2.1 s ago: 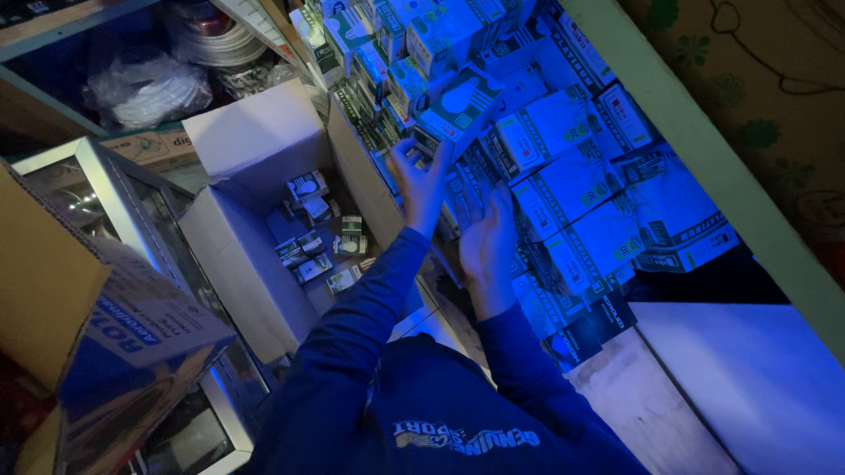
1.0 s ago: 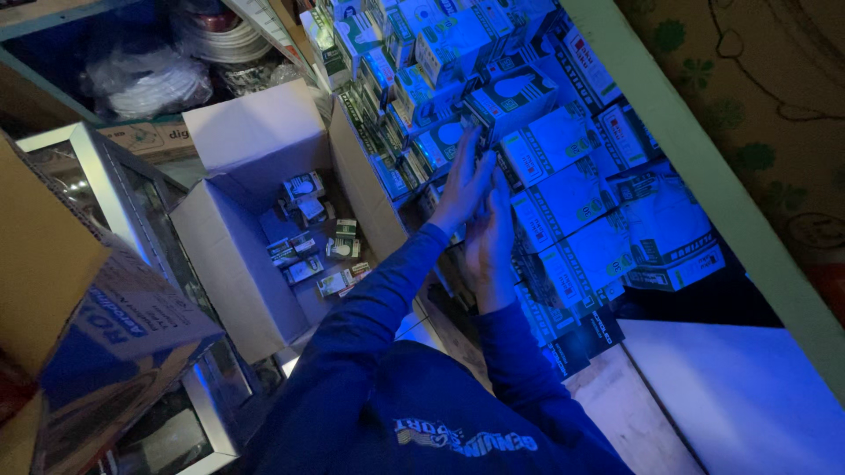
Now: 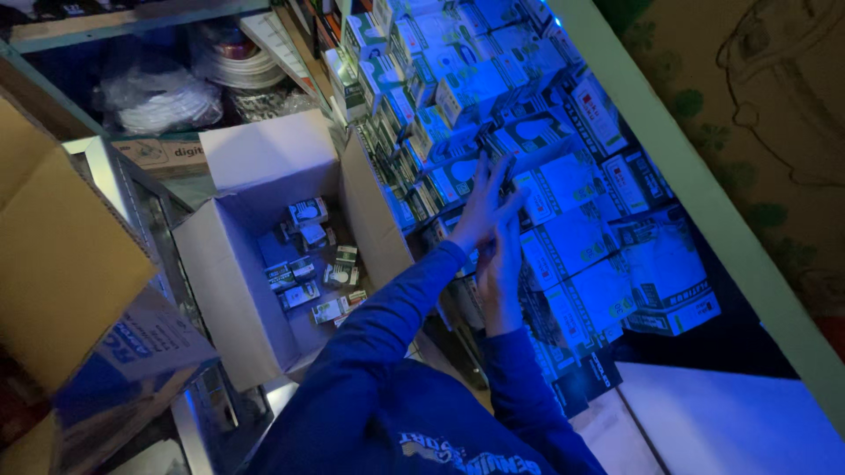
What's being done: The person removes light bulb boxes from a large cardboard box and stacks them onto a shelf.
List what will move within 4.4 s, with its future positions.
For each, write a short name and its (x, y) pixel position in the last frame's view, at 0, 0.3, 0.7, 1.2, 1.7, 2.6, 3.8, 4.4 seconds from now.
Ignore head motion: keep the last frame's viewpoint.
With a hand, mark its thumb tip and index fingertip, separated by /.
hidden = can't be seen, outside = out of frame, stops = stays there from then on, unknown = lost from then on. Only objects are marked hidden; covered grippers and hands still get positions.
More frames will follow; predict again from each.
left hand: (525, 194)/(508, 153) (523, 200)/(507, 157) (516, 204)/(498, 160) (485, 206)/(461, 171) (355, 345)/(342, 306) (322, 420)/(304, 386) (318, 345)/(306, 323) (342, 272)/(338, 264)
right hand: (500, 223)/(511, 198) (500, 220)/(509, 197) (499, 217)/(502, 199) (468, 226)/(478, 200) (342, 340)/(332, 296) (335, 348)/(332, 308) (372, 280)/(369, 268) (375, 248)/(378, 242)

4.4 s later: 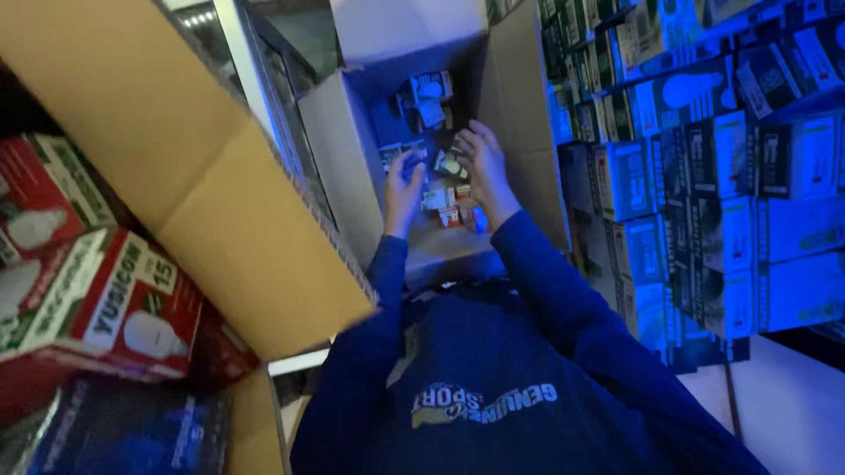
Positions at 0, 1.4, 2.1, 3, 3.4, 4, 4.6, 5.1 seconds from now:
green and white light bulb box: hidden (414, 160) (443, 40) hidden hidden hidden hidden hidden
green and white light bulb box: hidden (402, 172) (376, 100) outside outside outside outside outside
left hand: (422, 167)/(416, 152) (397, 181)/(408, 175) (379, 108)/(375, 95) (485, 10)/outside (481, 8)/outside outside outside outside
right hand: (469, 135)/(471, 123) (421, 164)/(422, 165) (458, 77)/(436, 80) outside outside outside outside outside

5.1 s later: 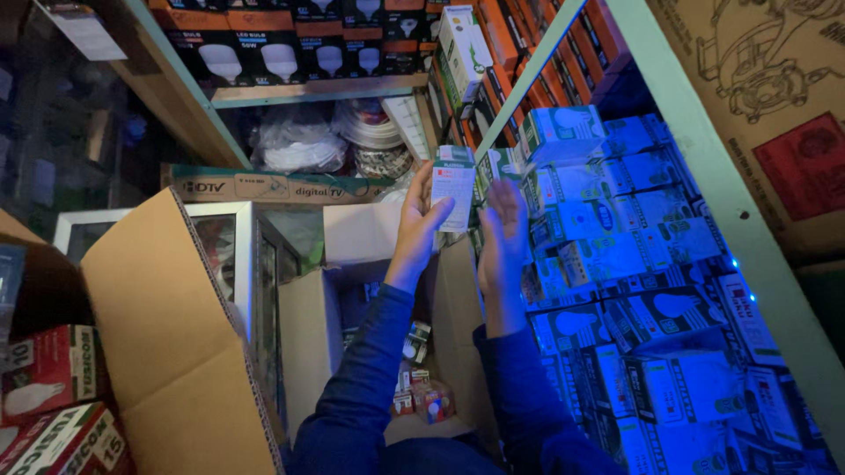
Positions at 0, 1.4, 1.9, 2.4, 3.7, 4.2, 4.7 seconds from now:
green and white light bulb box: (452, 190) (497, 309) (510, 263) (501, 149) (564, 124) (572, 121) (565, 126)
left hand: (449, 204)/(435, 163) (453, 319)/(459, 314) (475, 298)/(470, 253) (482, 175)/(456, 146) (538, 142)/(515, 105) (547, 147)/(522, 109) (539, 147)/(515, 103)
right hand: (488, 211)/(509, 182) (549, 337)/(525, 259) (544, 281)/(550, 251) (517, 280)/(513, 252) (496, 288)/(490, 264) (499, 282)/(495, 259) (569, 172)/(606, 144)

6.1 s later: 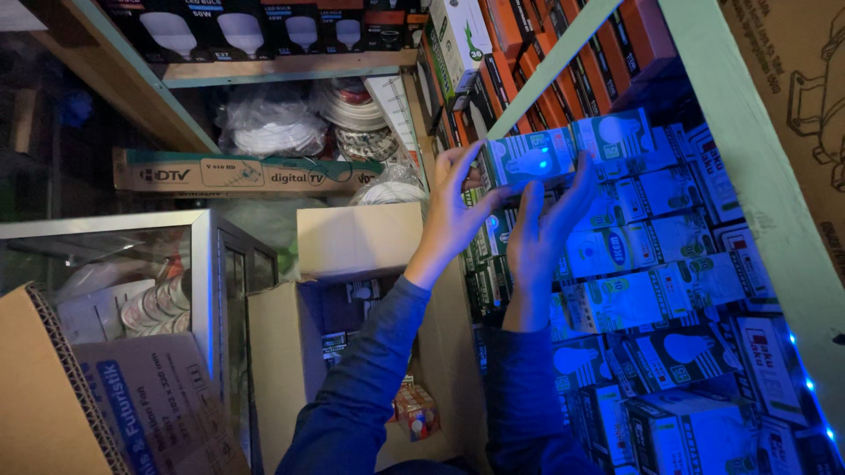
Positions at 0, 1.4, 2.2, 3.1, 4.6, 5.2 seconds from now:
green and white light bulb box: (531, 160) (754, 252) stops
white light bulb box with green print: hidden hidden hidden hidden (454, 350) (462, 391)
small green and white light bulb box: hidden hidden hidden hidden (434, 383) (443, 450)
left hand: (505, 194)/(481, 141) (523, 215)/(517, 178) (436, 375)/(426, 362) (440, 416)/(429, 399) (409, 375)/(406, 357) (431, 413)/(425, 363)
right hand: (533, 184)/(585, 156) (510, 285)/(532, 241) (455, 352)/(458, 340) (457, 419)/(468, 410) (455, 370)/(472, 350) (469, 427)/(512, 379)

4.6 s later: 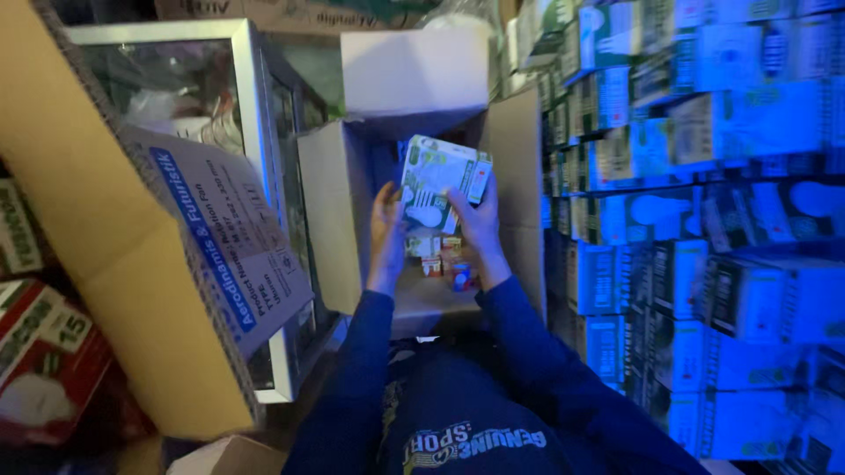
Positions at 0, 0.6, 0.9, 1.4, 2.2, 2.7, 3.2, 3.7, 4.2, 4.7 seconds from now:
white light bulb box with green print: (448, 169) outside hidden hidden hidden hidden hidden hidden outside hidden
small green and white light bulb box: (428, 208) (442, 300) (454, 337) (525, 326) (492, 188) (449, 176) (476, 200) (486, 197) (490, 201) (505, 206)
left hand: (397, 203)/(392, 184) (424, 239)/(410, 178) (442, 269)/(417, 184) (525, 251)/(478, 141) (416, 167)/(472, 140) (417, 188)/(435, 150) (456, 208)/(453, 147) (467, 206)/(457, 146) (469, 208)/(460, 147) (483, 213)/(468, 151)
right hand: (451, 191)/(470, 166) (475, 249)/(531, 185) (560, 265)/(570, 194) (685, 257)/(712, 162) (654, 217)/(680, 136) (761, 188)/(728, 132) (748, 67)/(725, 25) (783, 26)/(740, 1) (767, 20)/(717, 11) (665, 132)/(649, 79)

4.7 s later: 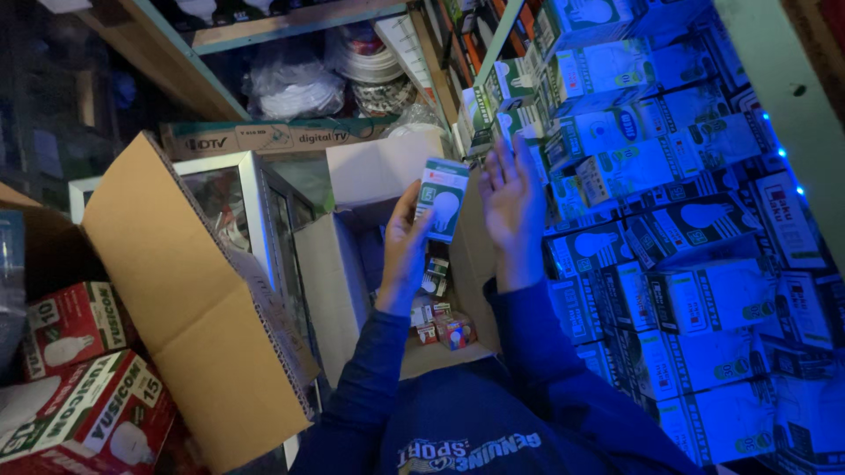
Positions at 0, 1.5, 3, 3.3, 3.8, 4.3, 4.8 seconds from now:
small green and white light bulb box: (441, 199) (505, 132) (580, 105) (598, 113) hidden hidden hidden
left hand: (433, 210)/(423, 180) (479, 148)/(454, 126) (563, 146)/(511, 99) (515, 193)/(493, 161) (399, 283)/(393, 271) (416, 325)/(407, 315) (419, 336)/(403, 331)
right hand: (527, 161)/(518, 137) (509, 213)/(530, 184) (524, 220)/(523, 193) (524, 230)/(523, 194) (484, 251)/(472, 237) (435, 323)/(444, 301) (441, 303)/(437, 287)

